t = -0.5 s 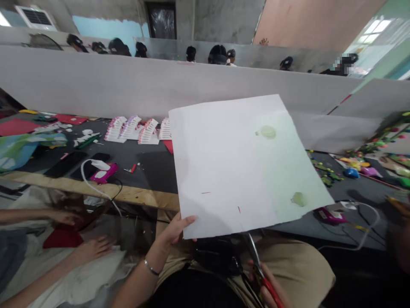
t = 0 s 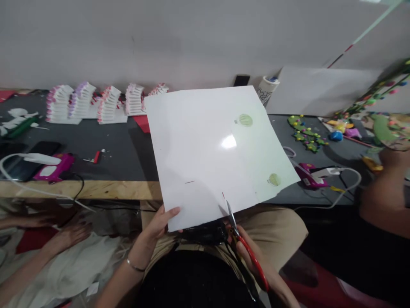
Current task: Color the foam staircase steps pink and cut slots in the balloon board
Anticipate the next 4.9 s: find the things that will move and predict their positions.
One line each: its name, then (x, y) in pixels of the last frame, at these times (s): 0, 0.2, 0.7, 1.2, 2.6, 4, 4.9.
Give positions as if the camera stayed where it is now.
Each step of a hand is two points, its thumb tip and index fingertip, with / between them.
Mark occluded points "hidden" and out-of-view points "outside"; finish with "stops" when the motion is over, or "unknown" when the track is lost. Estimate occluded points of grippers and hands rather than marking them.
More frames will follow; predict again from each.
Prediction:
white and green balloon-print board: (215, 151) (219, 154) (221, 159) (223, 162) (225, 159) (225, 156) (227, 161)
red and yellow handled scissors: (237, 235) (240, 237) (238, 239) (240, 243) (238, 239) (238, 243) (240, 244)
left hand: (182, 209)/(182, 204) (186, 210)/(183, 205) (189, 211)/(185, 204) (186, 212)/(186, 210) (225, 218)/(225, 233) (224, 217)/(225, 237) (227, 222)/(226, 242)
right hand: (236, 243)/(228, 228) (240, 243)/(229, 229) (237, 245)/(228, 234) (240, 249)/(228, 237) (237, 243)/(228, 242) (231, 244)/(228, 244) (233, 244)/(230, 247)

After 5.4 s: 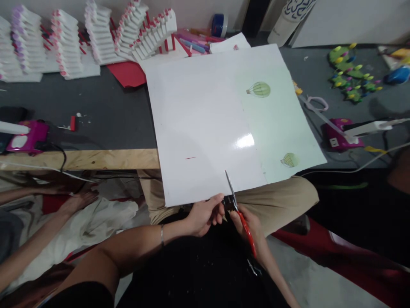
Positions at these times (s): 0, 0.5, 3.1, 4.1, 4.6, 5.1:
white and green balloon-print board: (227, 122) (231, 127) (234, 121) (224, 119) (218, 115) (224, 103)
red and yellow handled scissors: (237, 210) (239, 209) hidden (242, 193) (238, 191) (240, 194)
left hand: (225, 193)/(223, 213) (228, 195)/(225, 217) (226, 186)/(225, 199) (228, 187)/(226, 207) stops

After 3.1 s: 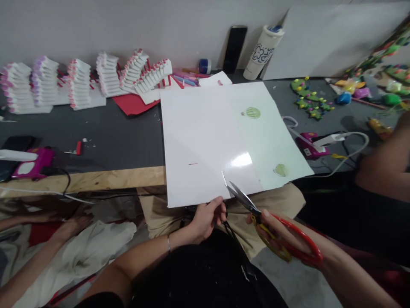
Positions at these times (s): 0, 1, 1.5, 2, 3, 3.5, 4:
white and green balloon-print board: (225, 139) (217, 138) (212, 135) (216, 126) hidden (227, 120) (224, 122)
left hand: (225, 196)/(225, 209) (227, 197)/(227, 217) (224, 198)/(224, 217) (225, 198)/(224, 218) (162, 193)/(161, 200) (173, 167)/(173, 166) (173, 167)/(172, 165)

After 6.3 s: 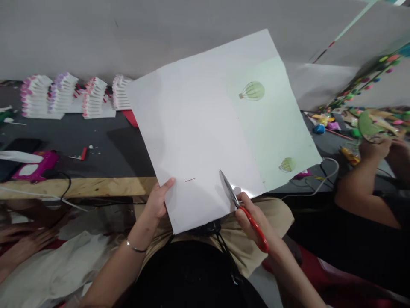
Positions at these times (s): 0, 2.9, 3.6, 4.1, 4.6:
white and green balloon-print board: (221, 133) (231, 166) (234, 162) (233, 161) (229, 152)
red and yellow handled scissors: (239, 206) (230, 201) (222, 191) (219, 192) (214, 191)
left hand: (176, 180)/(175, 177) (176, 144)/(175, 146) (155, 185)/(162, 181) (172, 185)/(181, 183) (164, 168)/(171, 168)
right hand: (233, 209)/(236, 208) (235, 195)/(225, 211) (223, 180)/(216, 194) (218, 183)/(206, 186) (211, 190)/(202, 190)

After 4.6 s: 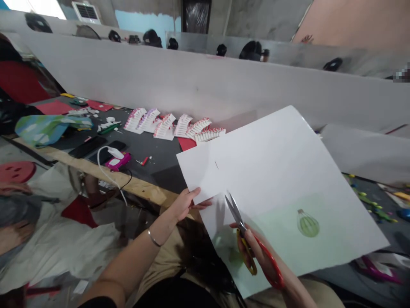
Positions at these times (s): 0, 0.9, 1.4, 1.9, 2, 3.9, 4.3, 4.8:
white and green balloon-print board: (272, 197) (270, 194) (281, 157) (269, 144) (235, 145) (205, 187) stops
red and yellow handled scissors: (245, 233) (242, 227) (279, 238) (333, 253) (346, 240) (252, 285) stops
left hand: (202, 189)/(207, 192) (203, 187)/(207, 187) (223, 218)/(234, 210) (198, 287)/(220, 261) (169, 256)/(196, 230) (226, 244)/(230, 247) stops
right hand: (243, 229)/(231, 226) (240, 221)/(228, 225) unknown

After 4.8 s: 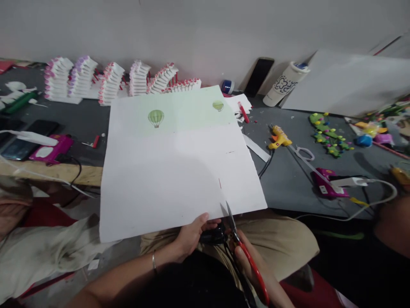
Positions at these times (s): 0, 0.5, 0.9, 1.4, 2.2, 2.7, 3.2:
left hand: (209, 213)/(213, 213) (209, 214)/(212, 215) (214, 215)/(218, 221) (220, 213)/(222, 223) stops
right hand: (234, 245)/(225, 229) (233, 244)/(223, 232) (229, 244)/(221, 232) (228, 244)/(222, 233) (225, 244)/(222, 236) stops

